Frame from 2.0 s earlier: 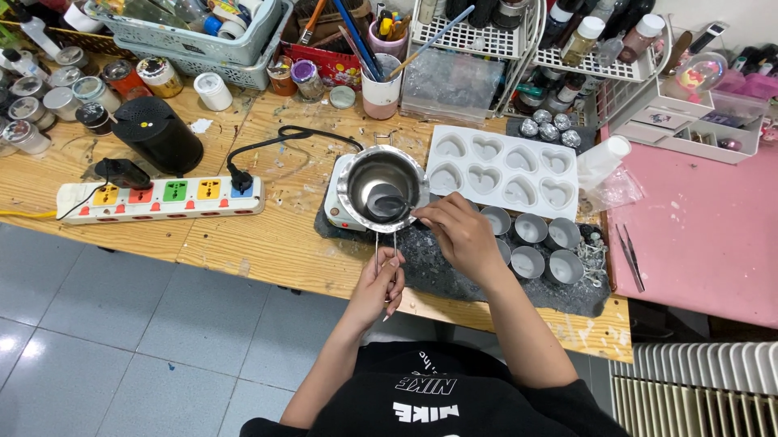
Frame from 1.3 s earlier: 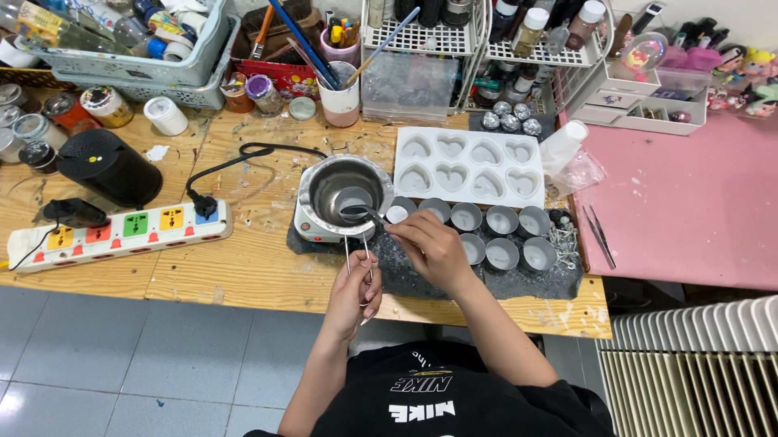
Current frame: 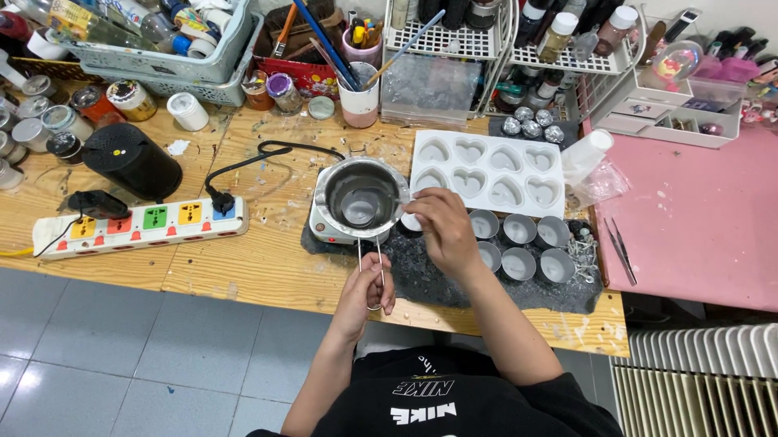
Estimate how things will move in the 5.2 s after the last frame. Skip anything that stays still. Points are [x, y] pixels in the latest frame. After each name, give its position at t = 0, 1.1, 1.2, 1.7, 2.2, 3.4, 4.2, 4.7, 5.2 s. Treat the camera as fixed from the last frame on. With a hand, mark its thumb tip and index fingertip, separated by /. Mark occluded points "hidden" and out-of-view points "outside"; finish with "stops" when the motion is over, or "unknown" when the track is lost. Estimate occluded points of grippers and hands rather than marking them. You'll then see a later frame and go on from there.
metal spoon: [393, 200] [374, 207] [370, 204] [368, 197] [384, 210] [364, 202] [383, 213] [385, 210] [368, 205]
right hand: [413, 216]/[406, 209] [387, 213]/[385, 208] [386, 209]/[381, 201] [376, 190]/[373, 187] [411, 249]/[404, 237] [381, 206]/[372, 199] [416, 256]/[411, 244] [405, 229]/[399, 217] [384, 212]/[373, 200]

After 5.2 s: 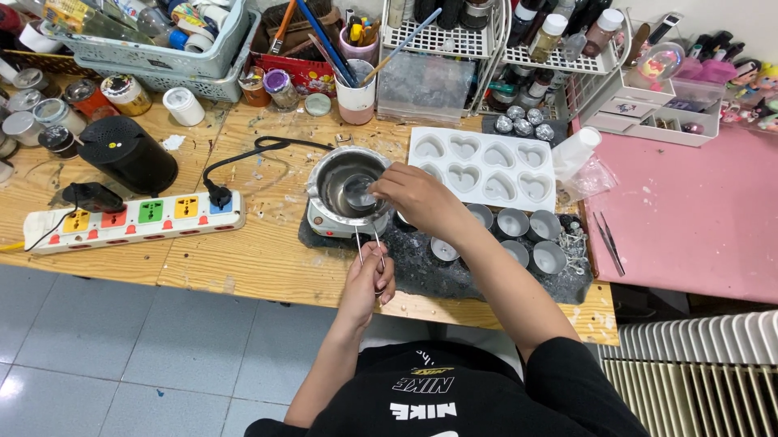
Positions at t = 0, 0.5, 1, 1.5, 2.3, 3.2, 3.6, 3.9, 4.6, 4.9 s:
metal spoon: [368, 195] [365, 194] [373, 198] [380, 199] [389, 187] [388, 202] [371, 198] [365, 194] [381, 202] [383, 203]
right hand: [384, 202]/[373, 190] [375, 199]/[371, 189] [385, 200]/[380, 191] [395, 208]/[387, 197] [408, 191]/[403, 186] [408, 216]/[405, 207] [394, 212]/[384, 198] [384, 203]/[376, 194] [401, 210]/[395, 202] [413, 236]/[406, 227]

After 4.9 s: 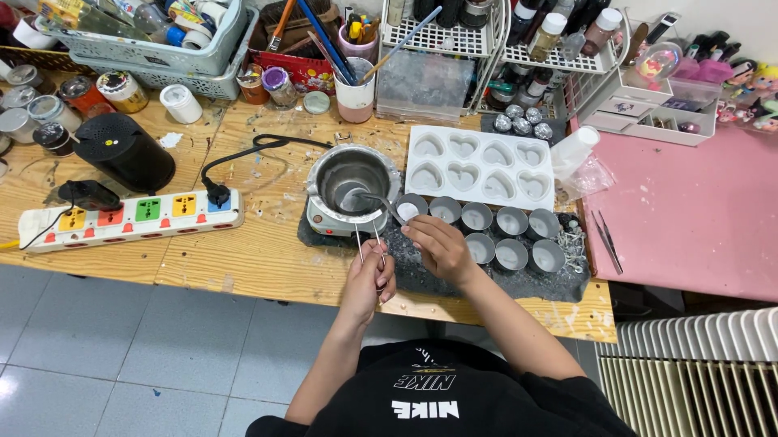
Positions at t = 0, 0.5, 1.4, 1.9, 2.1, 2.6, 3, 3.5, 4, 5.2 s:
metal spoon: [384, 203] [387, 191] [386, 182] [391, 193] [381, 193] [359, 193] [370, 184] [386, 210] [389, 200] [394, 187]
right hand: [415, 236]/[407, 227] [415, 211]/[410, 201] [411, 198]/[404, 192] [423, 226]/[419, 218] [402, 210]/[394, 196] [368, 196]/[365, 187] [385, 186]/[379, 182] [406, 224]/[401, 213] [413, 235]/[409, 224] [420, 220]/[413, 209]

